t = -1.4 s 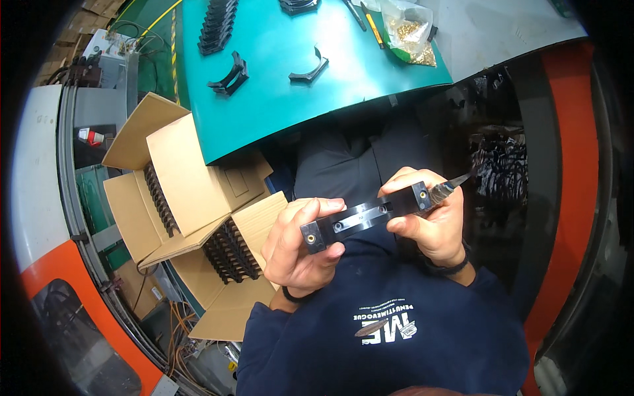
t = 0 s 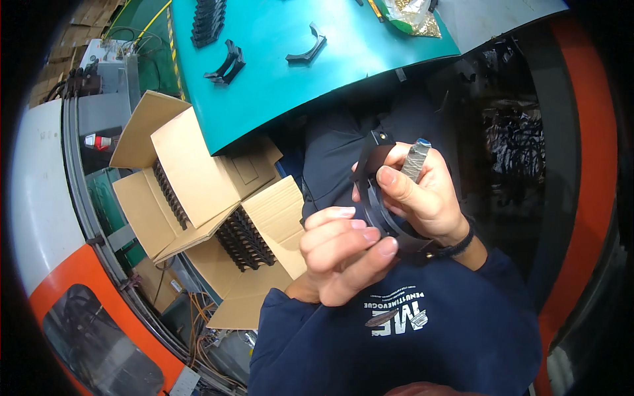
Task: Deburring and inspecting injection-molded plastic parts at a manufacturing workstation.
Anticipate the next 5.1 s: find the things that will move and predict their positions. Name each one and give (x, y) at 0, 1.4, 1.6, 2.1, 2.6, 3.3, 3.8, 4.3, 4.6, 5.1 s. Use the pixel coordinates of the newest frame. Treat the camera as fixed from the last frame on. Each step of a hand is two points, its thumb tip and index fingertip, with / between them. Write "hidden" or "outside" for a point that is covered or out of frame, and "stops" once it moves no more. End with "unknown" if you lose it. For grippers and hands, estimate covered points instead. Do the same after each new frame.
deburring knife with taped handle: (416, 160) (436, 155) (434, 137) (396, 150) (423, 161) (355, 174) (352, 175) (352, 173) (353, 170) (408, 146)
black curved plastic clamp: (374, 203) (368, 185) (368, 185) (350, 158) (314, 160) (307, 179) (304, 177) (303, 174) (302, 173) (295, 166)
left hand: (397, 241)/(392, 244) (356, 217)/(327, 191) (353, 204)/(328, 178) (358, 171)/(325, 135) (318, 161)/(334, 153) (318, 180)/(325, 162) (314, 180)/(322, 161) (308, 178)/(329, 167) (314, 176)/(331, 167) (282, 150)/(313, 156)
right hand: (376, 171)/(375, 185) (391, 171)/(389, 139) (398, 155)/(379, 139) (385, 142)/(368, 154) (385, 190)/(381, 147) (359, 181)/(372, 154) (358, 183)/(368, 157) (357, 183)/(367, 158) (357, 181)/(369, 158) (414, 150)/(421, 142)

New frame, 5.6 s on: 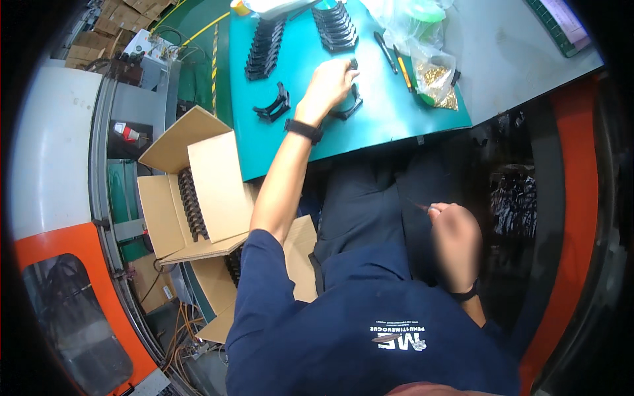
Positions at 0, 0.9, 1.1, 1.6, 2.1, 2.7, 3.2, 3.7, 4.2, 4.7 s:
deburring knife with taped handle: (426, 208) (448, 185) (444, 174) (448, 191) (451, 212) (445, 224) (434, 214) (427, 218) (437, 224) (439, 224)
black curved plastic clamp: (353, 66) (343, 55) stops
black curved plastic clamp: (352, 109) (372, 125) (404, 162) (397, 212) (392, 212) (376, 218) (379, 219) (388, 217) (388, 211) (355, 237)
left hand: (355, 75)/(348, 66) (363, 136)/(359, 130) (386, 174)/(384, 165) (390, 226)/(358, 177) (380, 227)/(349, 183) (353, 206)/(342, 186) (351, 203)/(338, 186) (391, 214)/(381, 181) (383, 211)/(385, 178) (377, 240)/(374, 223)
right hand: (433, 212)/(436, 207) (433, 186)/(432, 183) (431, 173)/(427, 164) (430, 191)/(421, 189) (413, 217)/(416, 189) (410, 238)/(406, 208) (416, 221)/(396, 203) (397, 232)/(391, 205) (395, 225)/(401, 203) (422, 237)/(432, 182)

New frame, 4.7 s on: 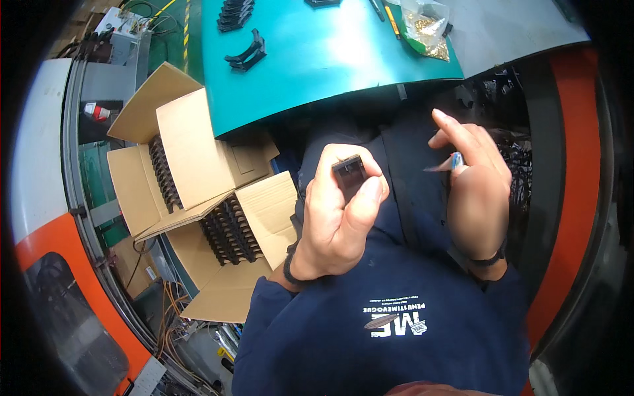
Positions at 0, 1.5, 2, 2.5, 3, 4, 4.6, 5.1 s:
deburring knife with taped handle: (451, 163) (412, 165) (425, 151) (424, 146) (422, 145) (447, 137) hidden hidden
black curved plastic clamp: (350, 177) (348, 180) (346, 178) (336, 164) (317, 154) (393, 145) (341, 11) (327, 5)
left hand: (374, 184)/(369, 164) (371, 169)/(366, 173) (371, 168)/(368, 168) (359, 155)/(363, 167) (330, 148)/(344, 167) (376, 155)/(384, 140) (335, 16)/(334, 11) (260, 50)/(246, 41)
right hand: (433, 177)/(438, 116) (407, 174)/(426, 131) (412, 159)/(434, 127) (416, 153)/(432, 131) (420, 149)/(428, 134) (406, 134)/(413, 139) (455, 157)/(452, 156) (452, 147)/(438, 151)

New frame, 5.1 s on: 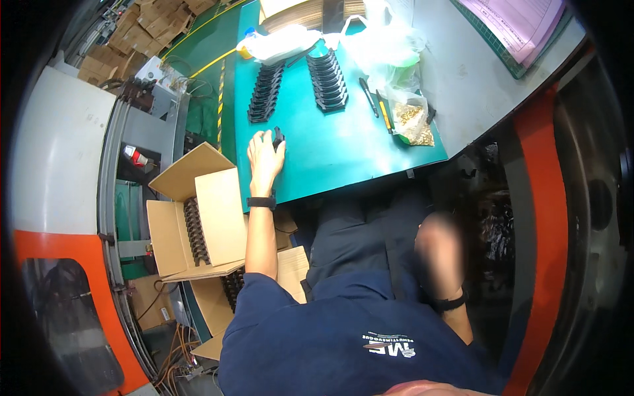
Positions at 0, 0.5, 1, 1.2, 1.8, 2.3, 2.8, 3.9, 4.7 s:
deburring knife with taped handle: hidden (390, 215) (413, 226) (417, 228) (419, 235) (418, 237) (398, 239) (403, 228) (365, 237)
black curved plastic clamp: (276, 138) (369, 205) (362, 240) (359, 238) (359, 242) (358, 232) (360, 251) (370, 231) (320, 250)
left hand: (283, 142)/(272, 133) (356, 220)/(362, 209) (357, 248)/(335, 210) (353, 248)/(330, 208) (354, 255)/(326, 210) (349, 243)/(334, 214) (351, 238)/(354, 225) (371, 259)/(367, 241) (343, 246)/(333, 243)
right hand: (432, 224)/(421, 228) (366, 217)/(374, 188) (380, 234)/(380, 200) (382, 241)/(386, 200) (380, 246)/(388, 203) (381, 237)/(383, 214) (374, 244)/(361, 241) (382, 226)/(378, 229) (359, 246)/(374, 227)

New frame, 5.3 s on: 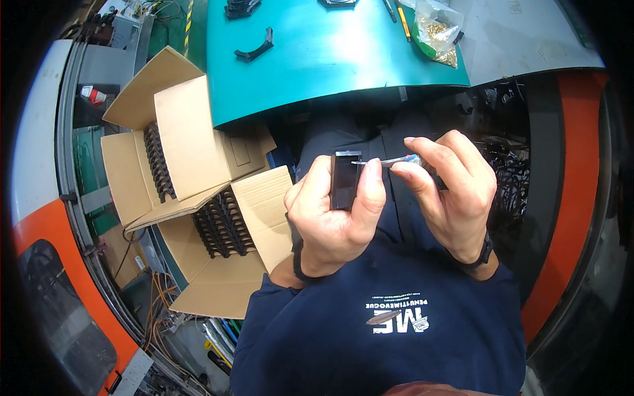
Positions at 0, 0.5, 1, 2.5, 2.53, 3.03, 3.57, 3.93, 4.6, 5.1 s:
deburring knife with taped handle: (403, 159) (408, 155) (422, 150) (401, 162) (401, 161) (403, 160) (398, 156) (392, 150) (432, 127) (428, 156)
black curved plastic clamp: (345, 179) (340, 175) (288, 94) (235, 64) (236, 64) (234, 30) (242, 21) (253, 19) stops
black curved plastic clamp: (258, 51) (258, 51) (258, 51) (258, 51) (258, 51) (258, 51) (258, 51) (258, 51) (350, 106) (386, 158)
left hand: (374, 166)/(359, 170) (372, 159)/(359, 173) (301, 90)/(301, 106) (251, 57)/(256, 77) (250, 57)/(256, 78) (240, 36)/(235, 34) (245, 26)/(228, 1) (259, 24)/(237, 9) (351, 143)/(345, 125) (384, 177)/(388, 166)
right hand: (392, 169)/(416, 146) (399, 164)/(419, 139) (430, 153)/(438, 146) (407, 162)/(411, 159) (407, 162)/(411, 159) (411, 161)/(415, 159) (406, 158)/(411, 158) (402, 156)/(406, 153) (426, 135)/(414, 131) (397, 157)/(387, 137)

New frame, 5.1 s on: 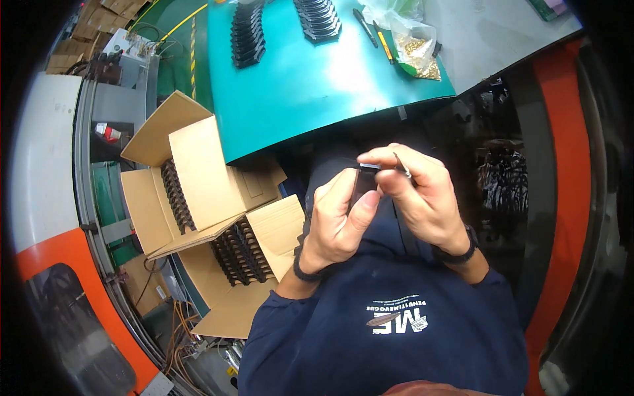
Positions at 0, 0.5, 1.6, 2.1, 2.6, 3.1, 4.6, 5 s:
deburring knife with taped handle: (404, 169) (383, 177) (381, 172) (399, 178) (435, 179) (430, 168) (401, 164) (408, 160)
black curved plastic clamp: (366, 176) (351, 177) (348, 182) (323, 179) (360, 179) (361, 177) (310, 96) (264, 78)
left hand: (370, 193)/(376, 184) (355, 180)/(357, 182) (360, 177)/(358, 189) (292, 161)/(329, 191) (336, 187)/(324, 157) (337, 186)/(330, 163) (316, 120)/(319, 118) (255, 82)/(256, 78)
right hand: (376, 174)/(367, 158) (374, 186)/(388, 159) (372, 181)/(386, 155) (371, 186)/(362, 177) (388, 187)/(392, 151) (389, 176)/(388, 156) (372, 166)/(376, 139) (386, 163)/(389, 145)

